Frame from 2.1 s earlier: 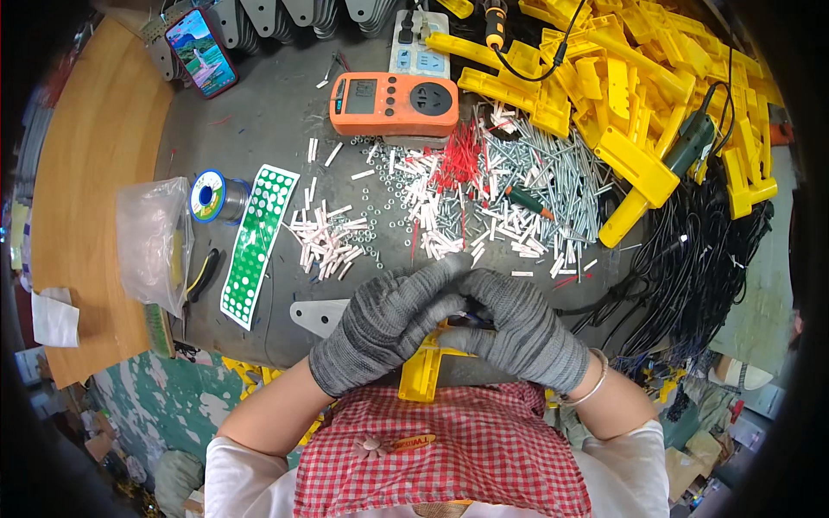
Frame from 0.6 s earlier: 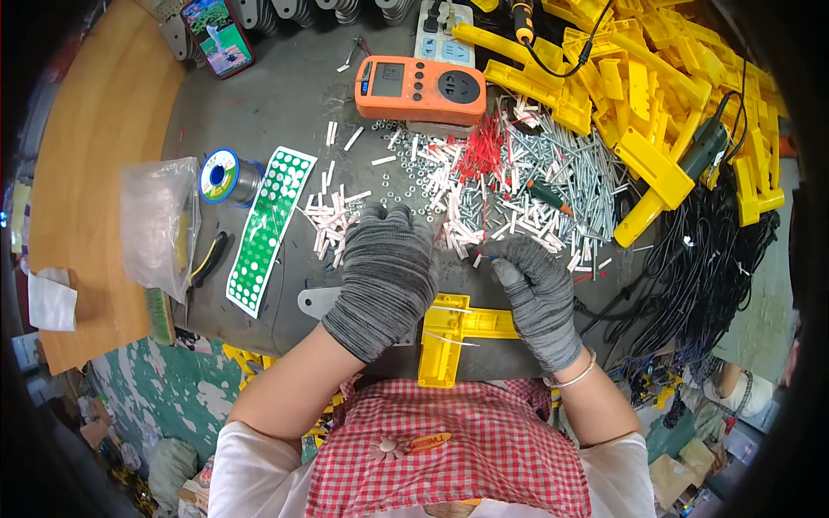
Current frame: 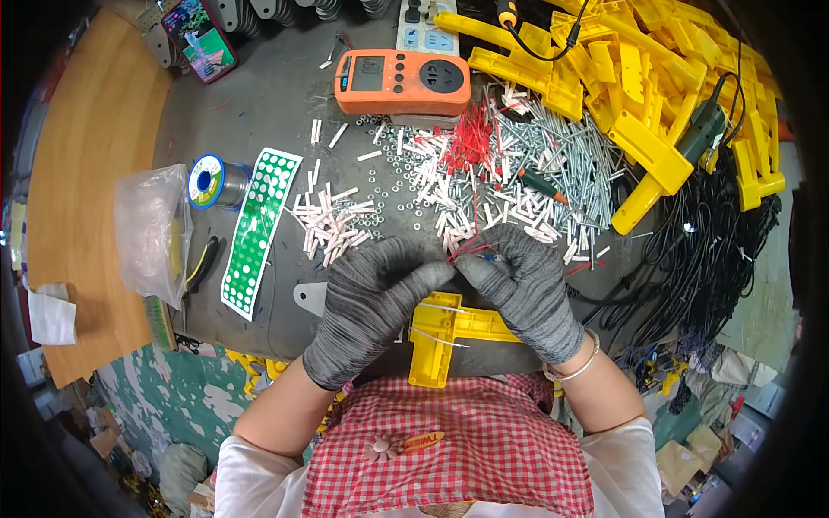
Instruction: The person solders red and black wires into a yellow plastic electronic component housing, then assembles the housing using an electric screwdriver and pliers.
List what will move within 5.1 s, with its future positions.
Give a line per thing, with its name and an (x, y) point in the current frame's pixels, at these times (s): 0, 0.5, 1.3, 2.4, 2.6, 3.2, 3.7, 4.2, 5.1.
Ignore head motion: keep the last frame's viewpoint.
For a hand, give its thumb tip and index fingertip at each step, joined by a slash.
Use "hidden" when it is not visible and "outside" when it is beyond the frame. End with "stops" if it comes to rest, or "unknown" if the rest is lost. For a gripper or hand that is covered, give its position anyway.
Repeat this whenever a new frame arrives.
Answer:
short red wire: (466, 253) (452, 305) hidden (449, 293) hidden hidden hidden hidden hidden
black power cord: (589, 300) (589, 300) (579, 296) (573, 301) (573, 296) (580, 308) (609, 294) (601, 298) (573, 301)
left hand: (443, 275)/(438, 258) (428, 332)/(423, 313) (442, 323)/(433, 298) (440, 301)/(436, 290) (444, 306)/(440, 290) (441, 304)/(439, 291) (428, 304)/(423, 294) (427, 351)/(444, 343) (438, 352)/(449, 334)
right hand: (462, 265)/(462, 253) (457, 311)/(459, 295) (454, 298)/(456, 284) (466, 304)/(466, 289) (465, 304)/(459, 286) (458, 305)/(452, 287) (449, 304)/(449, 292) (457, 288)/(464, 280) (470, 348)/(469, 320)

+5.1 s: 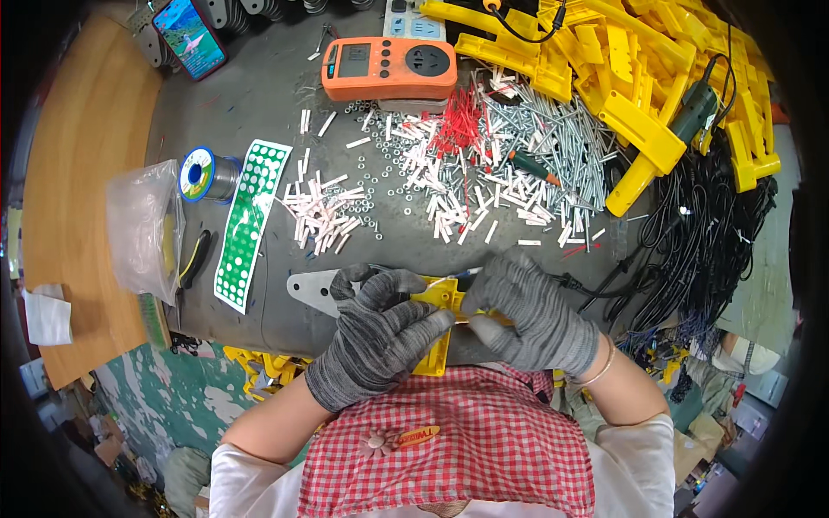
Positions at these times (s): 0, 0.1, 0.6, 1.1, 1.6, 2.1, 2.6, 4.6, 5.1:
black and yellow soldering iron: (492, 4) (492, 4) (492, 4) (492, 4) (492, 4) (492, 4) (492, 4) (592, 89) (502, 141)
black power cord: (570, 282) (572, 283) (572, 288) (569, 289) (568, 286) (570, 286) (573, 291) (535, 281) (535, 281)
left hand: (434, 339)/(444, 320) (437, 336)/(445, 313) (444, 330)/(445, 309) (443, 333)/(447, 314) (436, 343)/(441, 324) (437, 333)/(435, 315) (432, 310)/(426, 281) (302, 378)/(309, 369) (325, 374)/(327, 363)
right hand: (466, 334)/(465, 306) (472, 324)/(464, 300) (468, 321)/(471, 311) (473, 322)/(475, 310) (469, 327)/(469, 316) (469, 332)/(465, 321) (464, 297)/(459, 266) (573, 117)/(582, 74) (490, 130)/(489, 142)

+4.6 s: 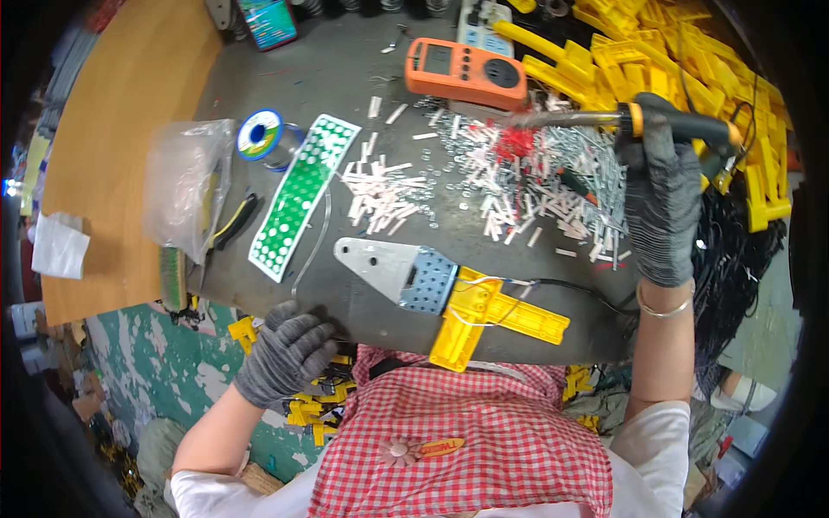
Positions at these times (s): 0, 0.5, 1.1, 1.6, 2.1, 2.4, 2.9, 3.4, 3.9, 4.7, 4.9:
open yellow housing half with metal heating plate: (471, 306) (471, 306) (471, 306) (471, 306) (471, 306) (471, 306) (471, 306) (486, 306) (497, 304) (489, 311) (490, 311)
black and yellow soldering iron: (637, 120) (554, 156) (545, 161) (545, 160) (547, 204) (537, 210) (540, 209) (586, 203) (574, 212) (554, 222) (551, 224)
strand of solder wire: (312, 255) (320, 270) (484, 274) (485, 272) (488, 319) (485, 319) (334, 227) (334, 244) stops
left hand: (324, 358)/(334, 350) (359, 351)/(365, 340) (466, 292)/(463, 278) (465, 290)/(466, 276) (464, 338)/(470, 320) (466, 333)/(474, 322) (397, 313)/(402, 290) (451, 326)/(465, 315) (463, 326)/(484, 313) (467, 310)/(488, 287) (467, 309)/(488, 287)
right hand: (621, 141)/(631, 107) (550, 143)/(542, 155) (540, 143)/(530, 155) (540, 148)/(530, 152) (546, 181)/(532, 198) (530, 194)/(517, 194) (541, 190)/(524, 197) (592, 184)/(567, 193) (584, 195)/(563, 203) (560, 203)/(538, 209) (554, 211)/(536, 208)

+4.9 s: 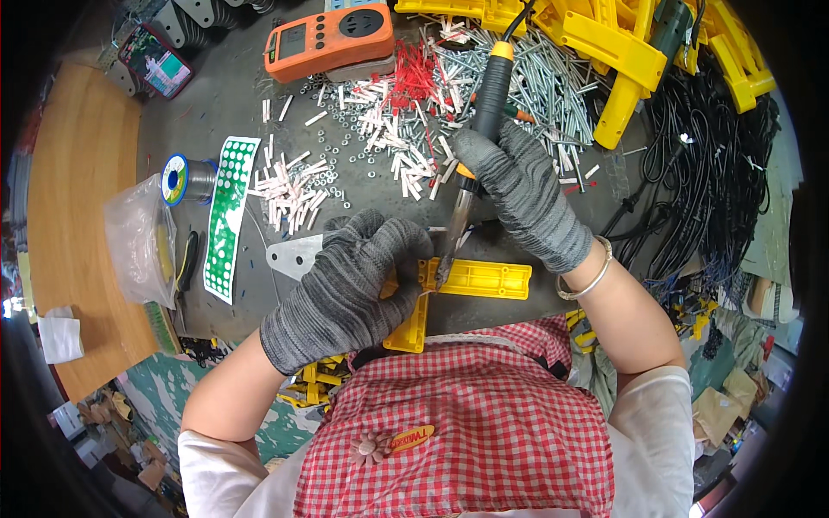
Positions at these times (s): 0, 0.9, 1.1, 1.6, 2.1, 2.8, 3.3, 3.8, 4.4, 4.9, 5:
open yellow housing half with metal heating plate: (422, 282) (420, 283) (420, 284) (422, 277) (419, 292) (423, 273) (409, 285) (405, 289) (405, 286) (406, 267) (408, 268)
black and yellow soldering iron: (471, 161) (473, 160) (494, 150) (506, 145) outside outside stops
black power cord: (490, 223) (490, 223) (490, 223) (490, 223) (490, 223) (604, 236) (563, 225) (569, 230) (569, 231) (561, 233) (585, 240)
left hand: (409, 284)/(420, 254) (407, 285)/(420, 249) (405, 283)/(417, 251) (405, 278)/(413, 246) (411, 278)/(417, 254) (422, 296)/(426, 266) (407, 247)/(404, 230) (414, 263)/(408, 238) (417, 271)/(408, 251) (419, 310)/(418, 287) (420, 309)/(420, 287)
right hand: (458, 145)/(453, 149) (462, 133)/(456, 145) (482, 124)/(471, 135) (499, 121)/(490, 134) outside (455, 250)/(451, 229) (436, 250)/(430, 225) (447, 259)/(437, 238) (459, 285)/(446, 271) (450, 301)/(441, 278) (462, 287)/(452, 265)

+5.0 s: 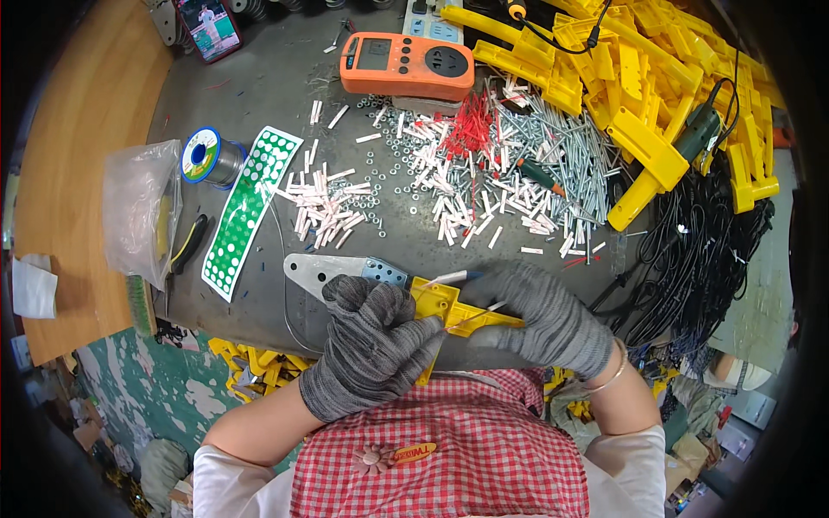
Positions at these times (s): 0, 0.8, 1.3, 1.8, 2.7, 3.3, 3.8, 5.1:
small green and orange screwdriver: (540, 177) (540, 177) (540, 177) (540, 177) (551, 333) hidden hidden (542, 233)
black power cord: (589, 308) (581, 307) (565, 289) (565, 289) (565, 289) (565, 289) (565, 289) (543, 311)
left hand: (431, 345)/(440, 326) (426, 342)/(428, 320) (415, 351)/(434, 330) (420, 355)/(441, 339) (423, 350)/(443, 332) (445, 398)/(470, 376) (444, 378)/(453, 315) (434, 303)/(438, 282)
right hand: (477, 332)/(471, 310) (473, 344)/(469, 319) (438, 307)/(431, 270) (456, 274)/(452, 248) (561, 330)/(523, 355) (465, 350)/(461, 351) (372, 303)/(366, 282) (535, 339)/(543, 311)

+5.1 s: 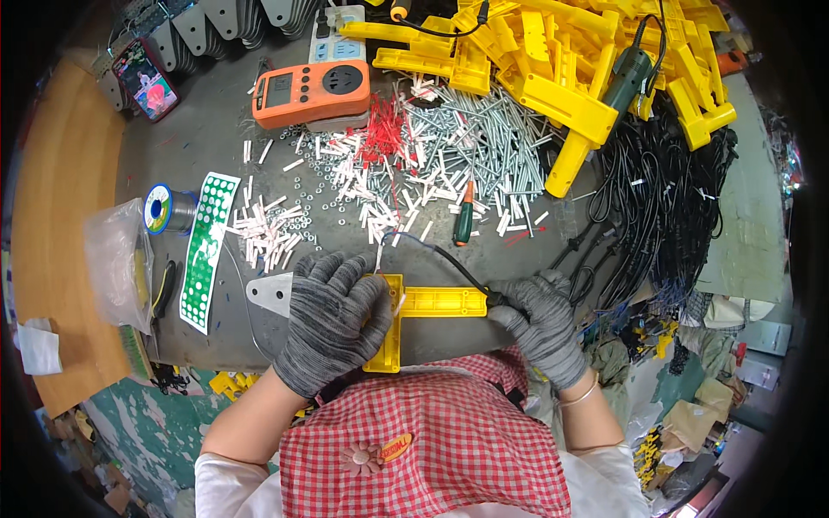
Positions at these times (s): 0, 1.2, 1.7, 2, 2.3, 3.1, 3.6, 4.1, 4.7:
open yellow housing half with metal heating plate: (390, 307) (383, 311) (375, 305) (394, 311) (409, 293) (386, 295) (405, 294) (397, 293) (397, 324)
yellow T-shaped housing cover: (573, 120) (573, 120) (573, 120) (573, 120) (573, 120) (567, 103) (469, 175) (474, 201) (402, 323)
black power cord: (487, 291) (484, 313) stops
left hand: (380, 304)/(378, 284) (407, 344)/(411, 321) (384, 359)/(387, 340) (398, 370)/(403, 347) (406, 352)/(418, 333) (398, 346)/(396, 330) (412, 356)/(416, 332) (404, 351)/(401, 335) (369, 370)/(369, 349)
right hand: (490, 320)/(493, 292) (420, 320)/(411, 298) (377, 295)/(383, 274) (375, 301)/(373, 279) (209, 185)/(186, 150) (466, 131)/(483, 85) (490, 185)/(476, 155) (482, 202)/(499, 165) (430, 312)/(413, 268)

